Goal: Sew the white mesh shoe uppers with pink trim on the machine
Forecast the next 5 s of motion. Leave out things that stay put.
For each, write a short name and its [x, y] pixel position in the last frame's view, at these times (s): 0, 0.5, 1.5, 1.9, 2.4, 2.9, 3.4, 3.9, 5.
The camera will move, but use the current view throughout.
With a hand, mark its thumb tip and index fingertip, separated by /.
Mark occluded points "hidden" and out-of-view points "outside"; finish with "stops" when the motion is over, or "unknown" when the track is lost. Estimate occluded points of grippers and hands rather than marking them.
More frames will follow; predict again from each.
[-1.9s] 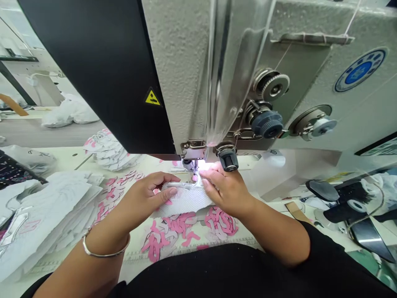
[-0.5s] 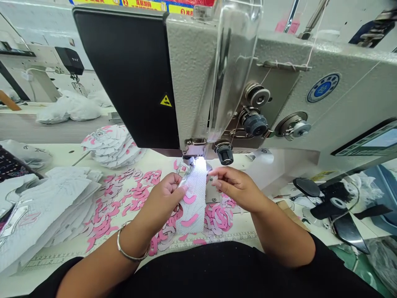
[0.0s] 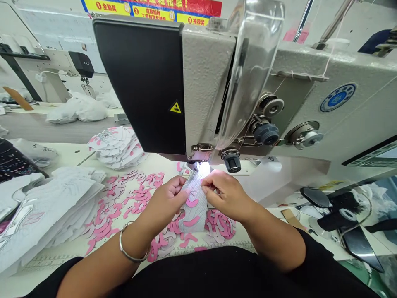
white mesh shoe upper with pink trim: [194, 201] [194, 206] [194, 207] [186, 201] [186, 197] [190, 190] [190, 189] [191, 189] [200, 178]
left hand: [193, 188]/[191, 188] [198, 189]/[195, 195] [202, 181]/[192, 190] [201, 177]/[196, 179] [200, 176]/[194, 178] [198, 174]/[194, 174] [198, 176]/[194, 174] [195, 176]/[191, 173] [191, 184]/[200, 178]
right hand: [206, 187]/[202, 190] [210, 180]/[202, 178] [206, 182]/[204, 179] [211, 187]/[202, 179] [208, 186]/[202, 180] [206, 184]/[201, 182] [207, 184]/[202, 183] [207, 183]/[202, 180] [210, 184]/[203, 179]

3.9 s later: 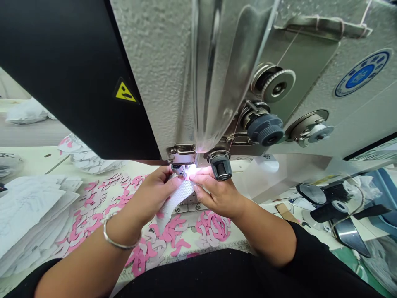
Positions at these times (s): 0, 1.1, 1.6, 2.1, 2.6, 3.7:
white mesh shoe upper with pink trim: [179, 195] [188, 182] [187, 180] [189, 181] [191, 179] [190, 177]
left hand: [182, 180]/[179, 176] [178, 189]/[188, 182] [174, 187]/[185, 182] [178, 188]/[184, 181] [176, 185]/[183, 179] [176, 183]/[181, 179]
right hand: [196, 187]/[190, 183] [200, 187]/[191, 183] [196, 193]/[189, 186] [202, 188]/[189, 182] [192, 200]/[185, 184] [196, 188]/[188, 179]

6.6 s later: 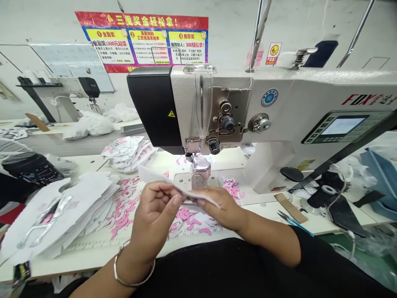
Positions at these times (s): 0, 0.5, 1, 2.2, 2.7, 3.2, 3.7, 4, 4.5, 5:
white mesh shoe upper: [180, 189] [219, 187] [216, 179] [221, 176] [217, 172] [217, 172] [212, 167] [210, 169] stops
curved pink trim piece: hidden hidden hidden [184, 207] [182, 199] [195, 204] [184, 167] [190, 167] stops
left hand: [177, 195]/[166, 186] [191, 176]/[189, 172] [190, 164]/[186, 161] [182, 206]/[181, 209] [181, 199]/[178, 203] [194, 206]/[193, 205] [186, 166]/[182, 167] [193, 166]/[187, 170] stops
right hand: [199, 205]/[188, 194] [226, 169]/[221, 164] [228, 158]/[223, 159] [234, 174]/[235, 176] [243, 175]/[246, 182] [195, 205]/[204, 210] [199, 177]/[197, 174] [199, 177]/[197, 174] [199, 177]/[195, 174] [200, 177]/[193, 175]

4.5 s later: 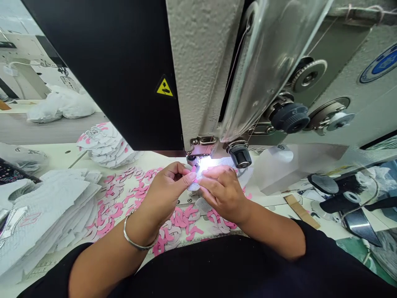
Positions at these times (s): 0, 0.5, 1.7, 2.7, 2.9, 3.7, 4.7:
white mesh shoe upper: [218, 175] [218, 174] [211, 173] [208, 172] [208, 172] [210, 175] [224, 173]
curved pink trim piece: [194, 174] [194, 174] [197, 176] [199, 173] [200, 173] [200, 171] [201, 167]
left hand: [196, 173]/[188, 176] [195, 174]/[188, 176] [199, 176]/[194, 171] [203, 168]/[193, 169] [203, 168]/[193, 168] [202, 169]/[196, 172] [196, 167]/[192, 169]
right hand: [204, 184]/[199, 182] [205, 184]/[197, 183] [210, 186]/[201, 190] [211, 180]/[203, 182] [210, 180]/[202, 182] [211, 177]/[203, 179] [207, 179]/[200, 171]

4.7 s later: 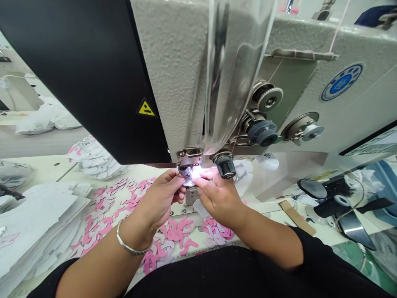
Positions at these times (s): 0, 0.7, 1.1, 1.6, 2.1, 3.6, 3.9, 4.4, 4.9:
white mesh shoe upper: [217, 182] [220, 188] [216, 194] [206, 197] [216, 181] [216, 182] [216, 182] [216, 182] [211, 182]
curved pink trim piece: hidden hidden hidden hidden hidden [197, 217] [193, 231] [190, 227] [187, 186]
left hand: [188, 177]/[184, 180] [186, 168]/[182, 183] [182, 187]/[179, 191] [187, 205]/[181, 211] [192, 180]/[182, 182] [191, 220]/[189, 217] [197, 234]/[196, 225] [191, 226]/[186, 228] [187, 182]/[180, 184]
right hand: [200, 189]/[192, 180] [197, 196]/[189, 186] [198, 194]/[190, 185] [202, 188]/[195, 182] [221, 214]/[213, 214] [203, 216]/[205, 219] [190, 226]/[192, 230] [190, 228]/[196, 230] [203, 196]/[198, 181]

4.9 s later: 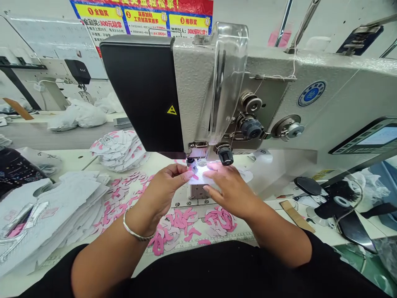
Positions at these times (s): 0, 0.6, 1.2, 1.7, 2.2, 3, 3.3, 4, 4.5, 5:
white mesh shoe upper: [214, 175] [215, 177] [215, 177] [214, 176] [210, 177] [206, 176] [205, 176] [209, 172] [208, 173] [210, 176]
left hand: [194, 172]/[188, 174] [196, 175]/[188, 178] [196, 176]/[189, 178] [196, 173]/[190, 176] [198, 174]/[192, 174] [198, 171]/[195, 172] [199, 171]/[195, 172] [199, 187]/[205, 177] [198, 185]/[205, 175] [193, 183]/[201, 174]
right hand: [207, 186]/[203, 173] [206, 189]/[202, 181] [207, 189]/[198, 180] [209, 186]/[197, 179] [214, 185]/[201, 181] [214, 182]/[203, 178] [214, 180]/[202, 178] [216, 179]/[209, 170] [214, 179]/[208, 165] [211, 186]/[209, 168]

